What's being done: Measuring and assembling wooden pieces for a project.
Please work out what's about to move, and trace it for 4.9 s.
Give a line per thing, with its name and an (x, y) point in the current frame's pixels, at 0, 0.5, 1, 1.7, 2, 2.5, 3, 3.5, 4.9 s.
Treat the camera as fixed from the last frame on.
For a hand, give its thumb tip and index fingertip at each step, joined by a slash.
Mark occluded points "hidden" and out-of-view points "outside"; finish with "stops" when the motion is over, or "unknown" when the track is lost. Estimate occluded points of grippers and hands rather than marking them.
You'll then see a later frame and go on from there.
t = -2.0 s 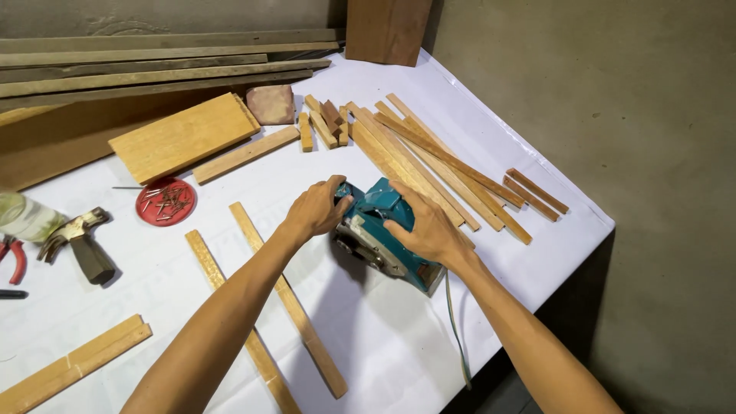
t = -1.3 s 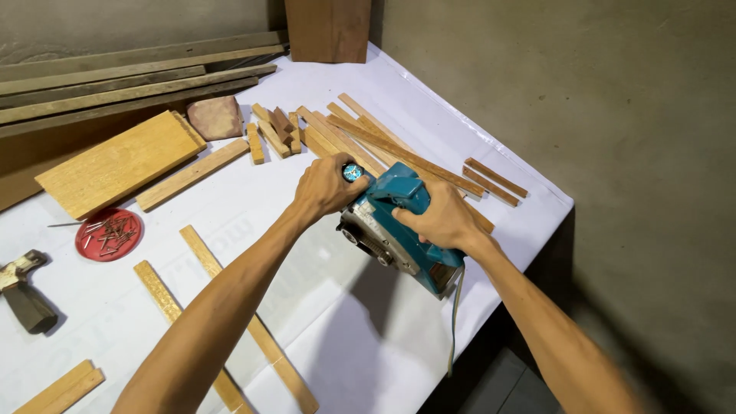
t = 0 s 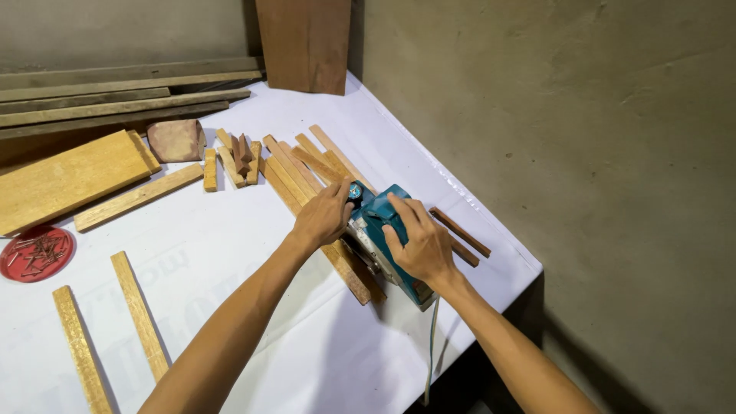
left hand: (351, 204)/(343, 177) (299, 266)/(293, 232) outside/(100, 403) outside outside outside outside outside outside
right hand: (387, 229)/(393, 197) (340, 277)/(333, 266) (212, 347)/(185, 327) outside outside outside outside outside outside

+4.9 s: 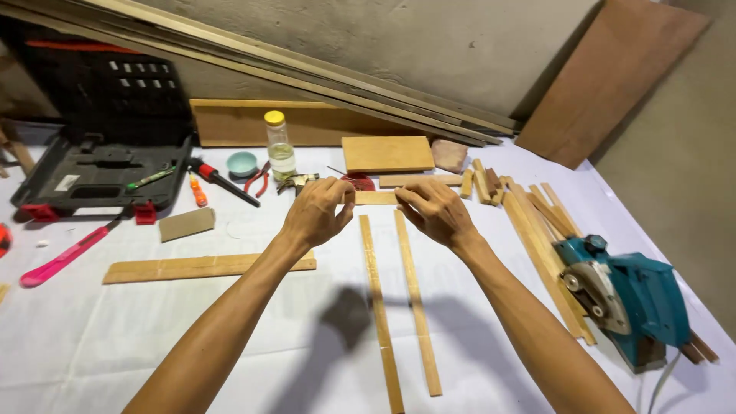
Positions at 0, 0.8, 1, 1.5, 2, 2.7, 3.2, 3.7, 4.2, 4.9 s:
short wooden strip: (375, 198) (365, 248) (344, 266) (286, 304) (298, 305) (272, 321) (272, 321) (272, 321) (272, 321) (299, 304)
long wooden strip: (416, 299) (416, 299) (416, 299) (416, 299) (416, 299) (409, 307) (442, 299) (463, 293) stops
left hand: (350, 205)/(346, 198) (359, 255)/(348, 246) (332, 280)/(325, 268) (275, 310)/(265, 309) (297, 294)/(291, 288) (388, 275)/(389, 263) (440, 297)/(432, 253) (471, 301)/(450, 252) (460, 289)/(450, 251) (285, 311)/(281, 290)
right hand: (402, 205)/(400, 192) (396, 239)/(398, 242) (369, 275)/(366, 259) (317, 303)/(313, 294) (366, 287)/(363, 267) (399, 275)/(406, 251) (435, 271)/(437, 246) (453, 266)/(457, 244) (459, 271)/(463, 251) (318, 303)/(312, 285)

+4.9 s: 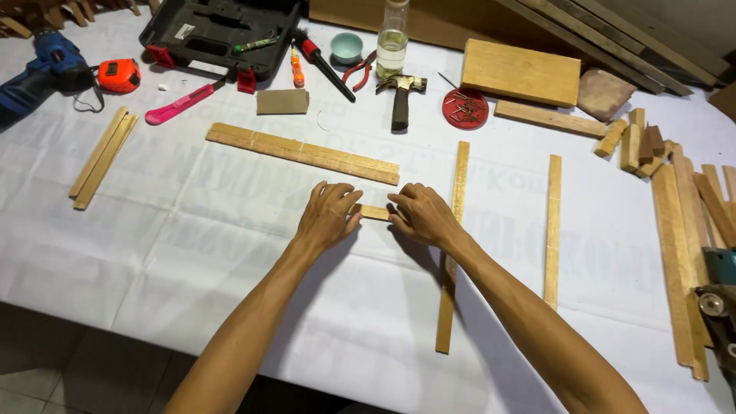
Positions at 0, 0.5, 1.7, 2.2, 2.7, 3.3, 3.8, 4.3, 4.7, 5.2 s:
short wooden strip: (370, 212) (354, 196) (474, 187) (507, 184) (490, 190) stops
left hand: (359, 215)/(359, 194) (325, 201)/(322, 198) (461, 186)/(468, 175) (521, 186)/(527, 170) (508, 185)/(515, 173) (509, 186)/(512, 177) (508, 185)/(512, 177) (511, 186)/(515, 176) (509, 186)/(509, 180) (497, 177)/(495, 155)
right hand: (392, 217)/(391, 198) (376, 202)/(377, 198) (495, 196)/(499, 192) (543, 185)/(553, 175) (545, 210)/(563, 184) (551, 202)/(559, 193) (562, 201)/(561, 193) (556, 205)/(561, 192) (557, 203)/(556, 195) (558, 200)/(564, 182)

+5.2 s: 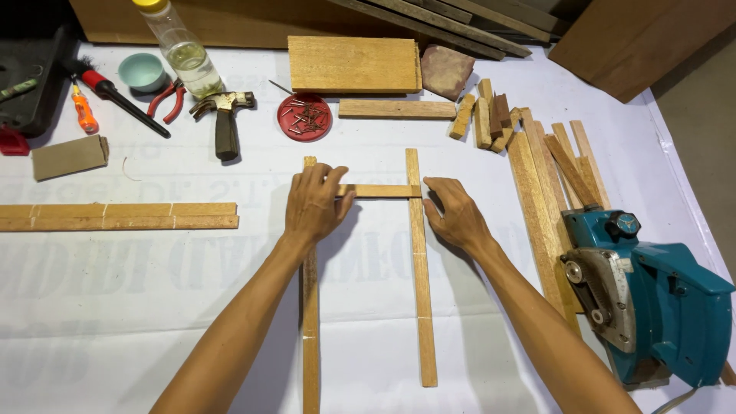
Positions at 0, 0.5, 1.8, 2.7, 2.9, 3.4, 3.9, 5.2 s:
long wooden strip: (420, 265) (420, 265) (420, 265) (420, 265) (425, 258) (424, 258) (421, 259) (430, 246)
long wooden strip: (311, 282) (311, 282) (320, 259) stops
left hand: (354, 195)/(345, 173) (325, 235)/(290, 209) (318, 220)/(308, 214) (320, 181)/(308, 188) (318, 179)/(313, 193) (317, 181)/(313, 192) (310, 184)/(305, 191) (321, 222)/(298, 199)
right hand: (424, 204)/(427, 183) (335, 201)/(331, 181) (330, 193)/(326, 181) (432, 189)/(430, 173) (418, 192)/(426, 173) (411, 195)/(423, 176) (408, 197)/(422, 174) (315, 191)/(309, 178)

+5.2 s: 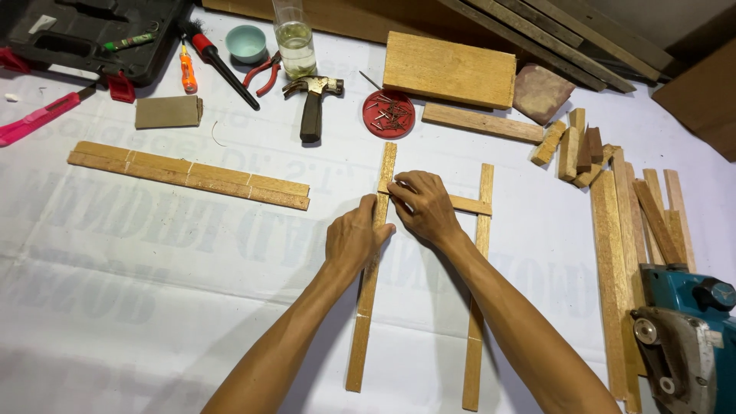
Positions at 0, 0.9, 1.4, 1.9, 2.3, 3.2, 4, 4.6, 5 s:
claw hammer with dark handle: (313, 106) (313, 106) (313, 106) (308, 100) (310, 109) (362, 236) (368, 156) (377, 150) (377, 149)
left hand: (393, 232)/(373, 204) (331, 230)/(323, 230) (308, 104)/(301, 98) (317, 104)/(300, 104) (315, 114)/(310, 111) (359, 244)/(356, 227) (368, 156)/(364, 163) (377, 150)/(376, 151) (378, 149)/(376, 153)
right hand: (392, 200)/(390, 187) (376, 204)/(376, 177) (310, 145)/(326, 77) (302, 140)/(306, 64) (293, 143)/(306, 63) (398, 200)/(397, 189) (401, 198)/(403, 189) (406, 199)/(411, 195) (405, 199)/(412, 195)

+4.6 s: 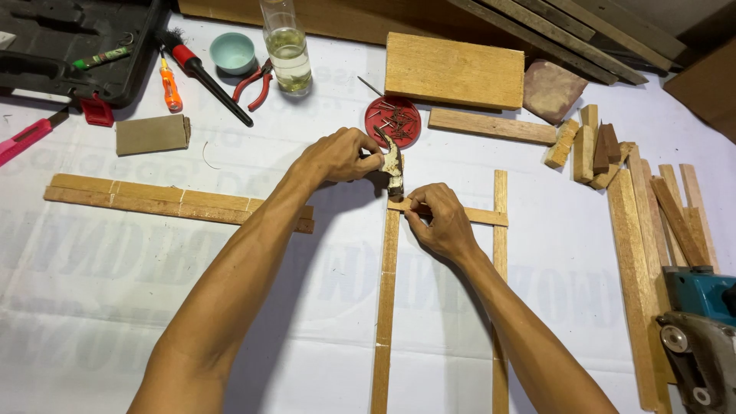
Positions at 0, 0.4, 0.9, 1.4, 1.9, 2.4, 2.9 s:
claw hammer with dark handle: (375, 161) (375, 160) (369, 168) (348, 228) (340, 258) (327, 261) (324, 260)
left hand: (375, 162)/(374, 162) (376, 161)/(374, 164) (372, 173)/(366, 173) (351, 240)/(348, 221) (346, 275)/(343, 247) (325, 272)/(328, 254) (414, 282)/(410, 270)
right hand: (408, 213)/(413, 208) (408, 213)/(415, 208) (407, 212)/(409, 206) (402, 216)/(404, 209) (360, 283)/(360, 249) (347, 288)/(347, 256) (426, 289)/(430, 267)

